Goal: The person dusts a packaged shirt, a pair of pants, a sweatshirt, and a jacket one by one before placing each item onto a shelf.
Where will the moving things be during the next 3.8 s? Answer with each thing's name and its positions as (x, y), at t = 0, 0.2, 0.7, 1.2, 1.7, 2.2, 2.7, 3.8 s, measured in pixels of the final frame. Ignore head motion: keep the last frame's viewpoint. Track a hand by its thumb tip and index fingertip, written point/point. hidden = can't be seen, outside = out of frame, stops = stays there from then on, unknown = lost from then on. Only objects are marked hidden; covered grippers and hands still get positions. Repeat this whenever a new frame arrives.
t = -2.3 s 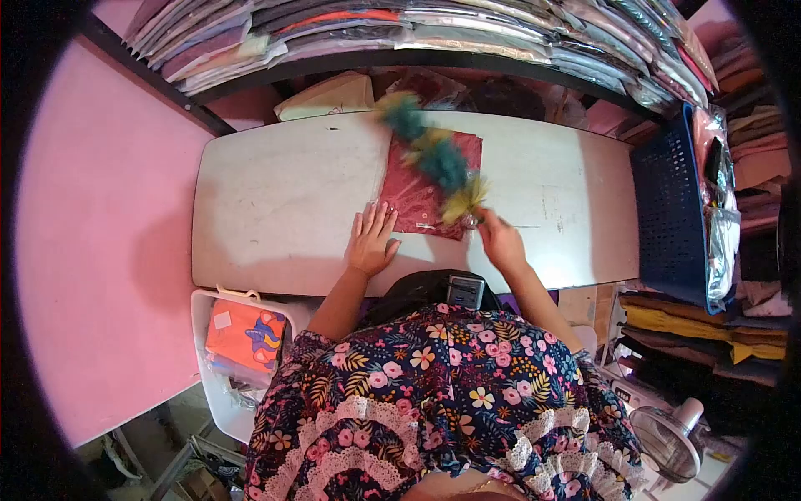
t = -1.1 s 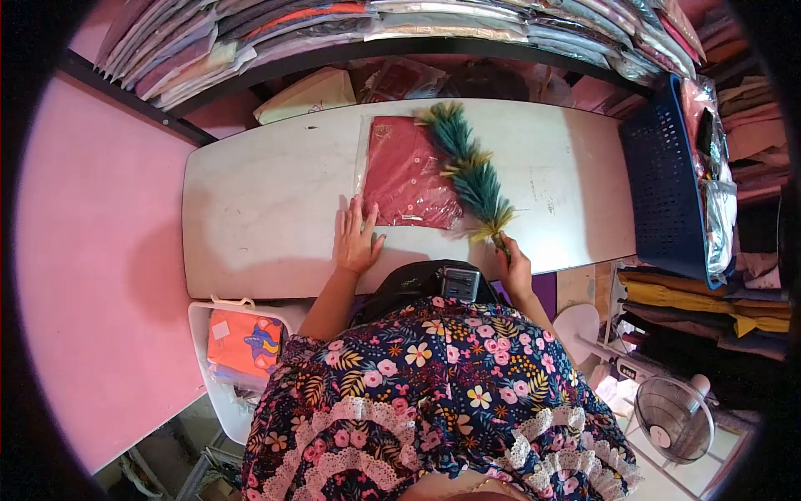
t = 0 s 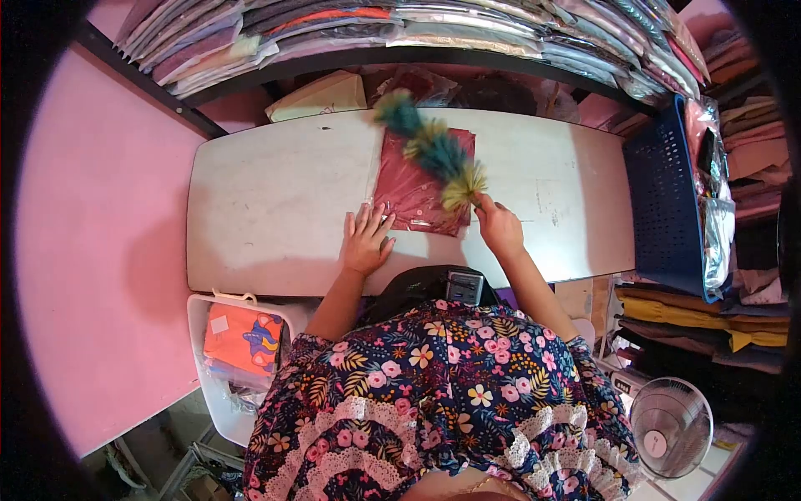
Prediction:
green and yellow feather duster: (438, 155) (396, 203) (427, 219) (430, 202) (443, 157) (400, 209) (430, 208) (432, 163)
right hand: (478, 211)/(478, 194) (466, 242)/(457, 226) (491, 271)/(488, 254) (492, 262)/(489, 245) (477, 226)/(476, 209) (467, 255)/(458, 238) (494, 266)/(492, 247) (475, 225)/(476, 208)

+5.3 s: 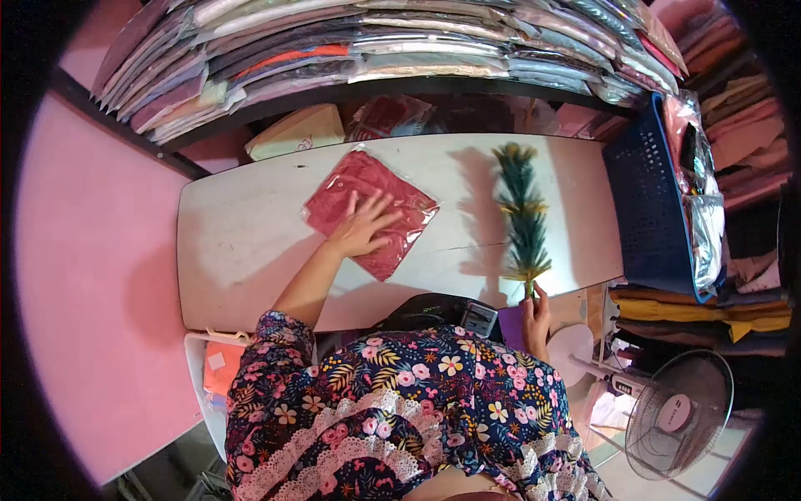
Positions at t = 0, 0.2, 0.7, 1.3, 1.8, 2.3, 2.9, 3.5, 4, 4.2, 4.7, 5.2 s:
green and yellow feather duster: (523, 222) (417, 228) (345, 265) (427, 186) (515, 177) stops
red shirt in clear plastic: (372, 213) (361, 219) (361, 219) (363, 208) (365, 211) (387, 231) (577, 126) outside (614, 14) (613, 11) (613, 11) hidden
left hand: (388, 239)/(399, 213) (315, 219)/(298, 198) (300, 289)/(279, 274) (373, 253)/(375, 254) (336, 252)/(334, 252) (366, 265)/(357, 242) (580, 178)/(553, 124) unknown
right hand: (527, 299)/(533, 285) (480, 296)/(478, 276) (422, 279)/(410, 266) (464, 247)/(463, 230) (476, 225)/(477, 213) (414, 237)/(428, 220) (644, 161)/(644, 129) unknown

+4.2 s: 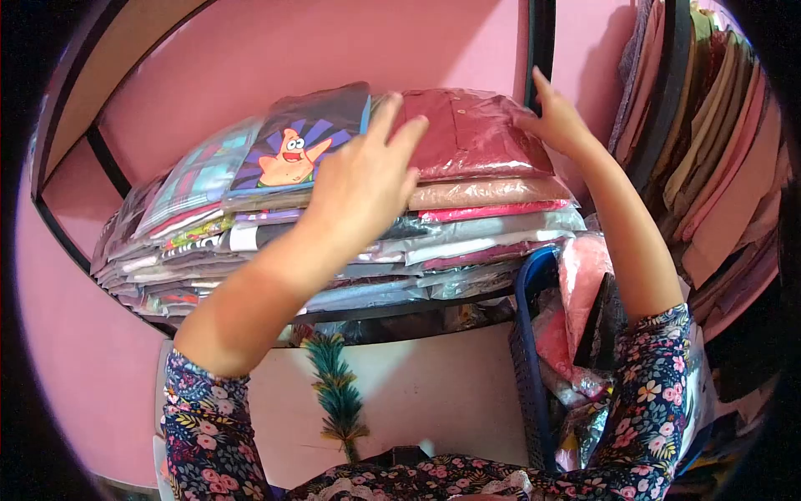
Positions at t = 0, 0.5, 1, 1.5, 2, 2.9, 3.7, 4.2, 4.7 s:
green and yellow feather duster: (337, 395) (337, 395) (337, 395) (337, 395) (337, 395) (337, 395) (337, 395) (343, 373) (327, 367)
blue denim pants in clear plastic: outside outside outside outside outside outside (155, 486) (217, 395) (252, 393)
left hand: (406, 177)/(419, 124) (305, 436)/(299, 412) (296, 477)/(287, 459) (221, 497)/(213, 486) (181, 467)/(176, 467) outside (160, 497)/(157, 496) (217, 414)/(220, 409) (219, 394)/(208, 387)
right hand: (512, 115)/(526, 85) (444, 124)/(444, 104) (231, 303)/(208, 261) (237, 408)/(232, 393) unknown

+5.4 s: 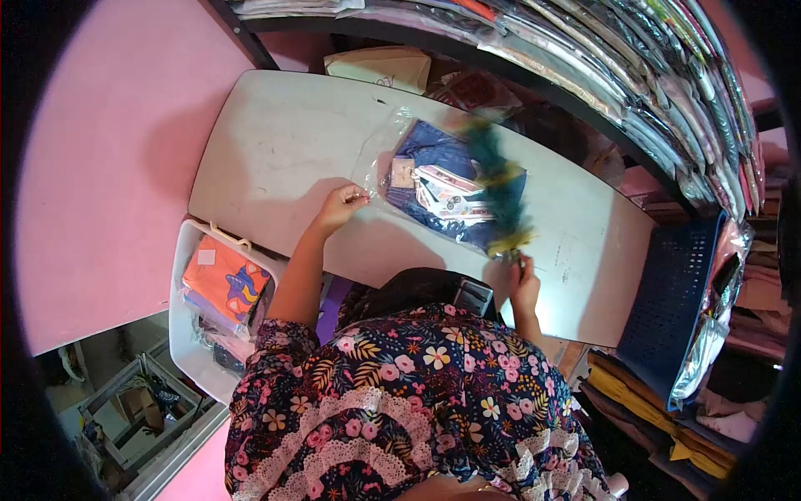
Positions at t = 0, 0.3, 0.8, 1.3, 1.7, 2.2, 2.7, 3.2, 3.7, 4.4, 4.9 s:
green and yellow feather duster: (499, 185) (407, 217) (473, 160) (526, 178) (546, 216) (526, 200) (447, 209) (468, 172) (440, 206) (491, 207) (565, 230)
left hand: (365, 200)/(367, 196) (335, 181)/(335, 172) (401, 210)/(395, 174) (401, 210)/(394, 172) unknown
right hand: (515, 264)/(519, 256) (475, 272)/(474, 255) (512, 230)/(516, 218) (524, 252)/(532, 242) (532, 291)/(538, 282) (520, 282)/(526, 271) (495, 277)/(498, 261) (500, 242)/(505, 229) (487, 276)/(493, 262) (514, 289)/(520, 278) (540, 293)/(546, 289)

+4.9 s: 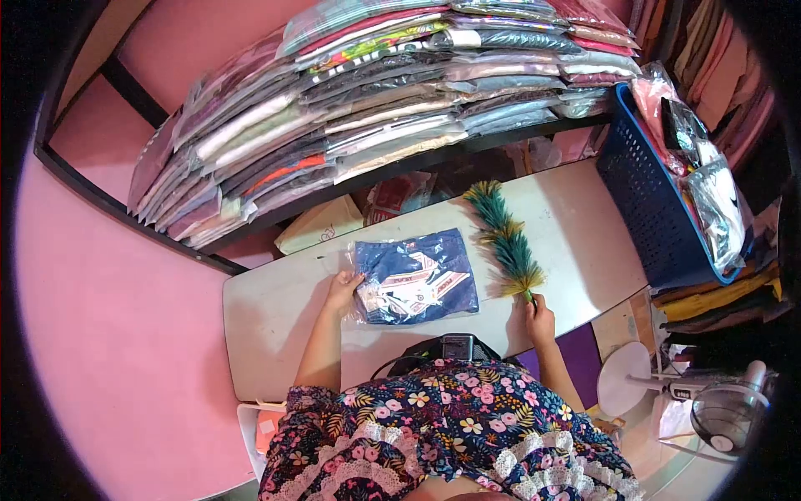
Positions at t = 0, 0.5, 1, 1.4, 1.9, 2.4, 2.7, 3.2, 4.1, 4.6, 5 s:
green and yellow feather duster: (507, 244) (516, 241) (404, 295) (414, 269) (411, 277) (430, 256) (385, 296) (383, 317) (392, 292) (424, 271) (427, 286)
blue denim pants in clear plastic: (414, 277) (403, 235) (412, 263) stops
left hand: (362, 276)/(363, 273) (370, 278)/(372, 270) (381, 317)/(366, 294) (383, 325)/(367, 302) (382, 325)/(366, 302) (383, 324)/(368, 301) (378, 323)/(365, 302) (381, 325)/(361, 307) (386, 325)/(379, 304) stops
right hand: (529, 304)/(533, 296) (534, 306)/(537, 296) (479, 323)/(471, 308) (483, 307)/(477, 291) (478, 315)/(472, 300) (485, 305)/(482, 291) (458, 322)/(449, 306) (458, 326)/(444, 317) (468, 314)/(457, 301) (490, 313)/(484, 297) (495, 328)/(489, 311)

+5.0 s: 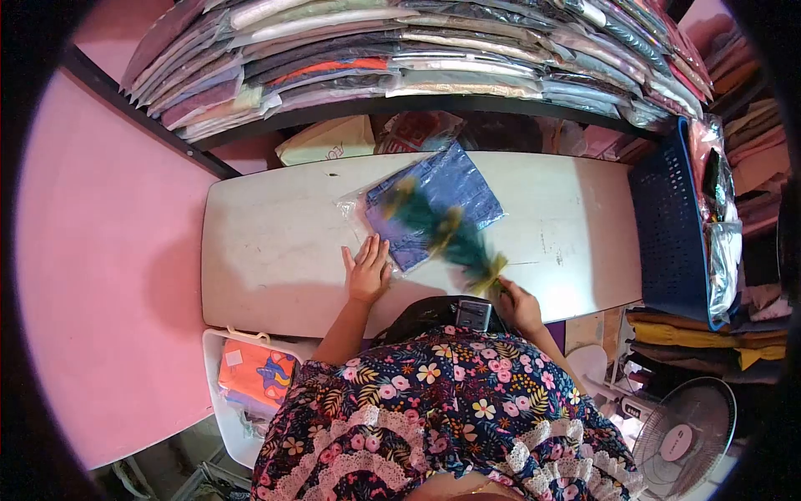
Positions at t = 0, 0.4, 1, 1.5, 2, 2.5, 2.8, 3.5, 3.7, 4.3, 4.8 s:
green and yellow feather duster: (447, 234) (442, 212) (401, 214) (443, 197) (532, 210) (556, 217) stops
blue denim pants in clear plastic: (433, 204) (433, 204) (433, 204) (433, 204) (433, 204) (436, 204) (438, 205) (451, 215) stops
left hand: (387, 265)/(385, 241) (389, 264)/(386, 241) (388, 263)/(386, 240) (391, 260)/(389, 238) (389, 257)/(391, 238) (378, 241)/(390, 236) (388, 260)/(399, 246) (419, 266)/(426, 263) (408, 264)/(414, 261) (435, 262)/(437, 258) (397, 241)/(404, 235)
right hand: (502, 295)/(501, 276) (501, 271)/(500, 254) (470, 263)/(463, 242) (492, 260)/(491, 242) (546, 273)/(553, 253) (410, 283)/(404, 274) (421, 275)/(418, 268) (460, 278)/(458, 273) (463, 278)/(460, 274) (462, 291)/(461, 282) (460, 276)/(461, 268)

